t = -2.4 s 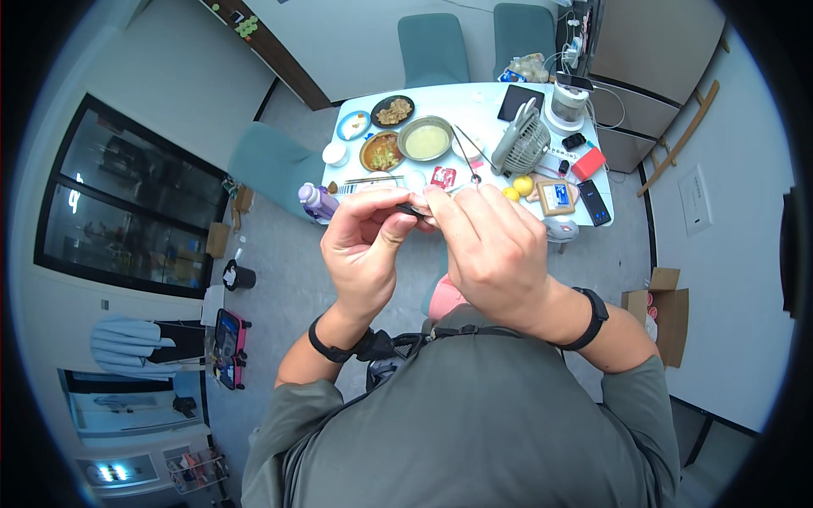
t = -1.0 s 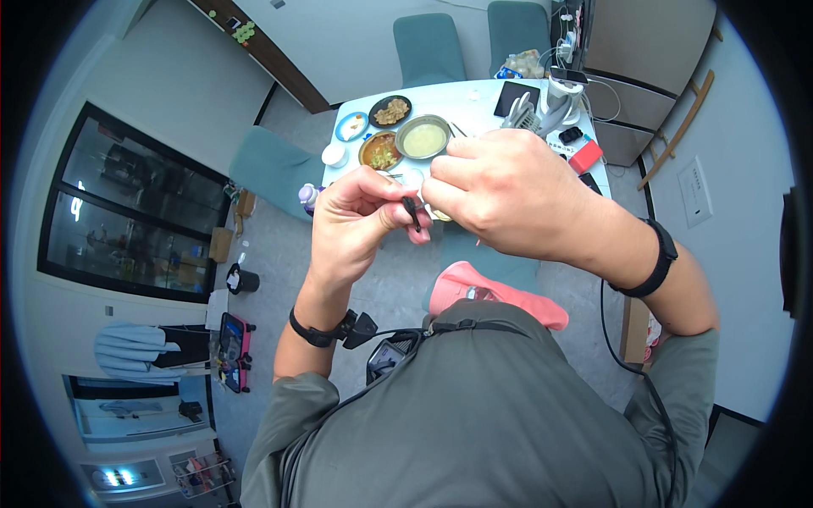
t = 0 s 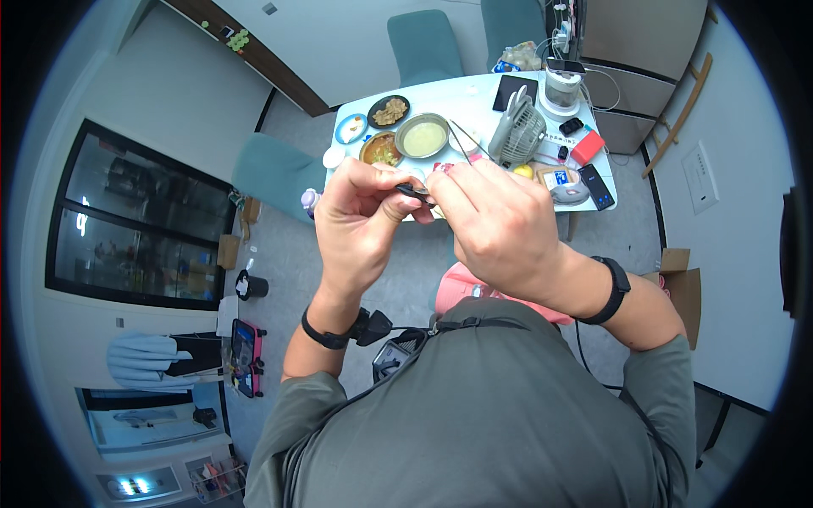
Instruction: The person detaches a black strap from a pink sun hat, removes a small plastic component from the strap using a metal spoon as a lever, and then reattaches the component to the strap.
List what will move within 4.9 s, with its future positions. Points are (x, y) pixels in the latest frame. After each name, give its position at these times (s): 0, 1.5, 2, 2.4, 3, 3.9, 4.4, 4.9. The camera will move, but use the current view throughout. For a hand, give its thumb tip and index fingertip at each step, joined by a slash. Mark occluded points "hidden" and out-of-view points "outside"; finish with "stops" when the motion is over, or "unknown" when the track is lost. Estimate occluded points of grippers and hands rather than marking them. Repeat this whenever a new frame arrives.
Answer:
small black plastic clip: (412, 193) (387, 178) (353, 241) (357, 283) (377, 289) (394, 260) (428, 253) (476, 244)
small metal spoon: (427, 194) (518, 184) (502, 207) (489, 184) stops
pink hat strap: (475, 157) (475, 157) (475, 157) (475, 157) (409, 189) (387, 182) (446, 207) (529, 254)
left hand: (414, 197)/(399, 187) (377, 175)/(389, 178) (350, 238)/(353, 242) (354, 280)/(358, 282) (374, 287)/(378, 284) (390, 260)/(399, 253) (469, 210)/(472, 202) (514, 235)/(520, 237)
right hand: (443, 206)/(450, 191) (505, 161)/(497, 165) (504, 205)/(502, 203) (494, 201)/(490, 194) (492, 213)/(483, 200) (488, 177)/(485, 174) (499, 178)/(490, 169) (550, 209)/(545, 199)

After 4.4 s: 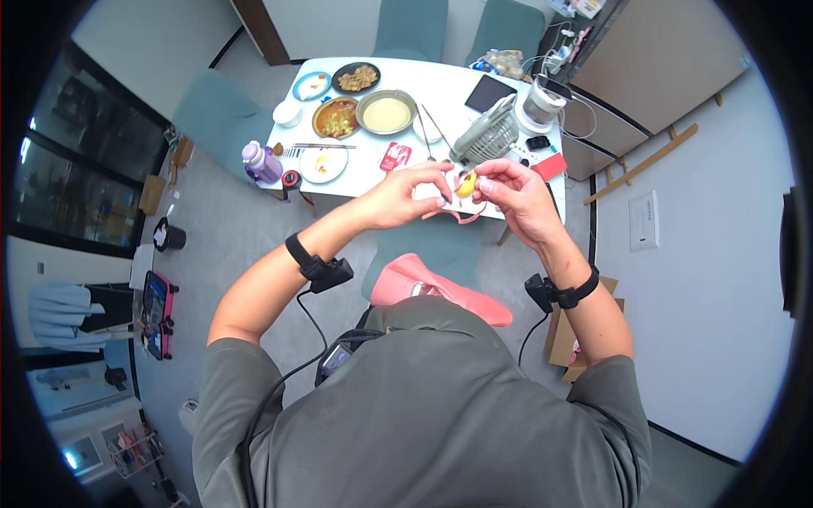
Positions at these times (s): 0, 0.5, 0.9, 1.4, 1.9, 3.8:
small black plastic clip: (383, 241) (444, 244) (506, 248) (478, 235) (460, 241) (443, 188)
pink hat strap: (462, 213) (523, 270) (552, 289) (532, 272) (509, 278) (497, 291)
left hand: (440, 205)/(444, 197) (483, 243)/(488, 246) (515, 243)/(521, 249) (480, 238)/(483, 242) (461, 245)/(463, 247) (442, 195)/(448, 189)
right hand: (485, 182)/(476, 169) (532, 228)/(528, 217) (558, 228)/(553, 214) (532, 265)/(528, 246) (488, 250)/(479, 241) (475, 219)/(461, 238)

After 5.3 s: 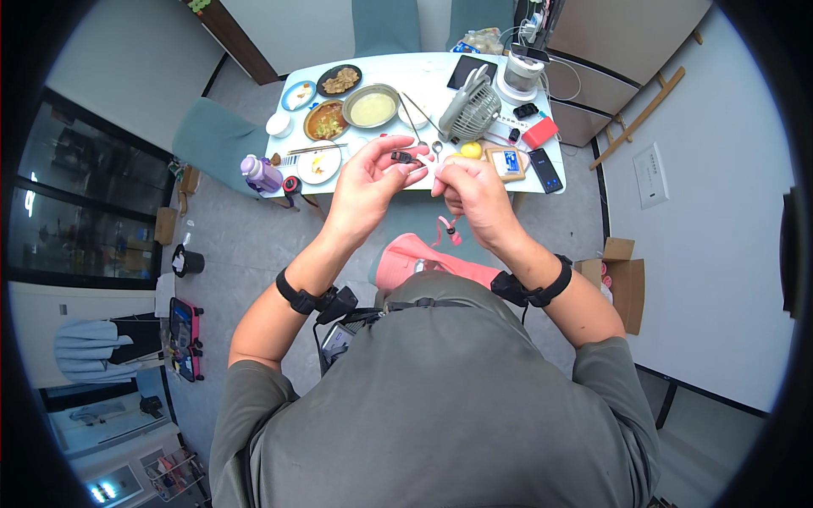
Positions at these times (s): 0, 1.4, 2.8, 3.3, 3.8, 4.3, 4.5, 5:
small black plastic clip: (403, 157) (431, 167) (417, 147) (416, 152) (421, 161) (423, 166) (426, 165) (427, 173)
pink hat strap: (448, 229) (458, 216) (455, 227) (442, 217) (449, 184) (456, 194) (454, 223) (464, 227)
left hand: (406, 163)/(412, 140) (415, 177)/(425, 160) (412, 165)/(407, 146) (416, 175)/(407, 155) (417, 179)/(411, 172) (418, 176)/(415, 168) (420, 176)/(418, 166) (421, 185)/(417, 174)
right hand: (442, 168)/(439, 192) (452, 156)/(440, 169) (433, 170)/(431, 177) (433, 178)/(434, 181) (430, 188)/(434, 171) (432, 191)/(433, 169) (436, 188)/(435, 165) (440, 192)/(435, 174)

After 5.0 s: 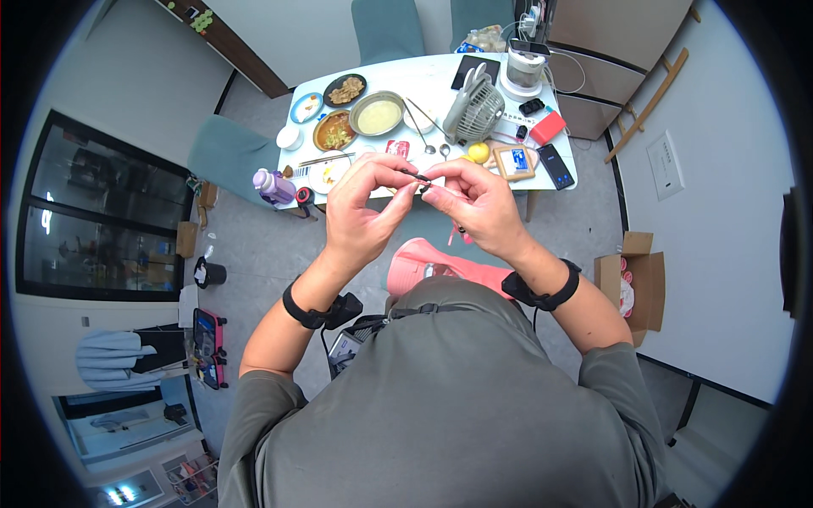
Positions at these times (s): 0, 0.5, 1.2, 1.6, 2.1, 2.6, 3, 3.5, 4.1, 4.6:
small black plastic clip: (417, 179) (429, 179) (429, 177) (432, 179) (431, 183) (428, 200) (443, 214) (450, 266) (453, 283) (452, 238)
pink hat strap: (457, 231) (460, 229) (444, 215) (449, 228) (447, 234) (453, 245) (452, 250) (441, 272) (442, 257) (443, 244)
left hand: (412, 192)/(406, 181) (416, 186)/(416, 177) (418, 191)/(418, 182) (416, 193)/(418, 184) (414, 192)/(419, 172) (413, 201)/(416, 186) (424, 214)/(435, 200) (459, 312)/(451, 232) (459, 326)/(448, 268) (431, 248)/(436, 230)
right hand: (431, 197)/(425, 180) (436, 192)/(433, 179) (436, 187)/(435, 178) (437, 192)/(440, 180) (437, 195)/(434, 184) (433, 211)/(426, 206) (449, 225)/(442, 223) (450, 279)/(459, 262) (451, 295)/(470, 282) (456, 244)/(460, 229)

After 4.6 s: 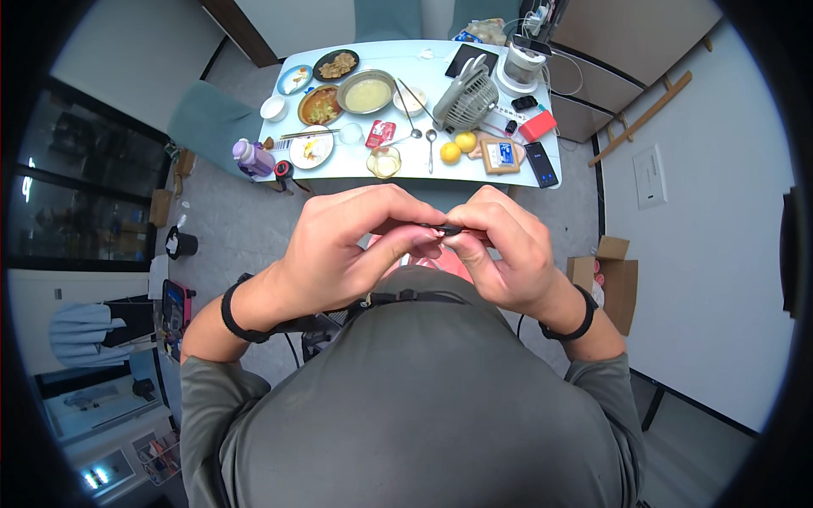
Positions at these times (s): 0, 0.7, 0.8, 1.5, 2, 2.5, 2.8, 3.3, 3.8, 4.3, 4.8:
small black plastic clip: (446, 230) (436, 212) (396, 177) (423, 181) (423, 183) (417, 180) (412, 168) (417, 171) (423, 179) (427, 185) (431, 186)
left hand: (422, 238)/(430, 220) (409, 194)/(416, 212) (370, 154)/(377, 179) (400, 162)/(404, 182) (399, 160)/(406, 189) (395, 158)/(402, 187) (386, 153)/(398, 171) (388, 153)/(397, 174) (395, 159)/(400, 179) (401, 178)/(408, 181) (403, 177)/(411, 180)
right hand: (449, 236)/(455, 222) (449, 228)/(441, 226) (469, 213)/(457, 214) (451, 187)/(439, 178) (454, 188)/(442, 182) (457, 185)/(447, 186) (465, 184)/(454, 191) (462, 187)/(451, 192) (454, 194)/(446, 195) (446, 200)/(443, 189) (442, 200)/(436, 185)

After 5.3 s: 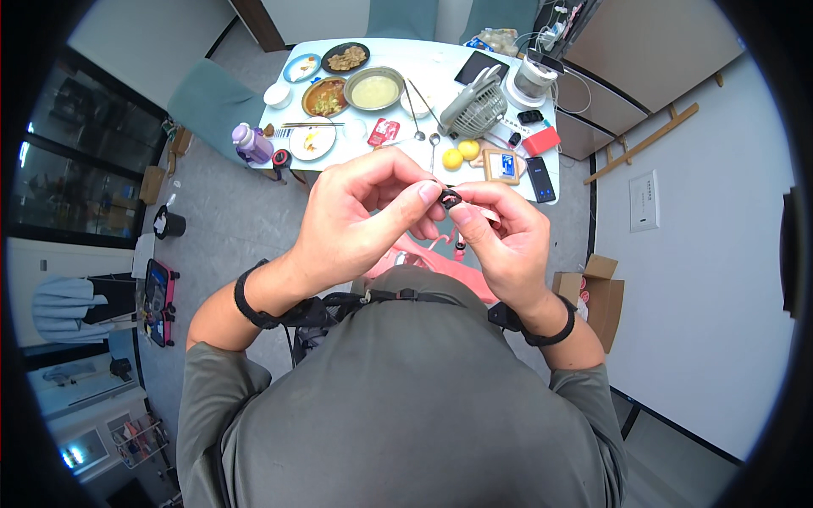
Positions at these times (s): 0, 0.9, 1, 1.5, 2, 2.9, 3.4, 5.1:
small black plastic clip: (450, 198) (453, 204) (453, 204) (462, 237) (443, 234) (434, 216) (414, 210) (395, 144)
pink hat strap: (462, 239) (453, 240) (453, 240) (443, 245) (432, 249) (446, 253) (431, 242) (485, 255)
left hand: (426, 189)/(431, 195) (435, 197)/(434, 204) (436, 198)/(433, 203) (438, 236)/(426, 230) (431, 230)/(413, 232) (414, 197)/(406, 207) (432, 227)/(425, 221) (392, 131)/(401, 123)
right hand: (456, 214)/(450, 194) (452, 217)/(448, 207) (451, 218)/(449, 209) (456, 246)/(461, 244) (440, 249)/(446, 242) (449, 232)/(442, 237) (444, 234)/(444, 237) (545, 337)/(536, 333)

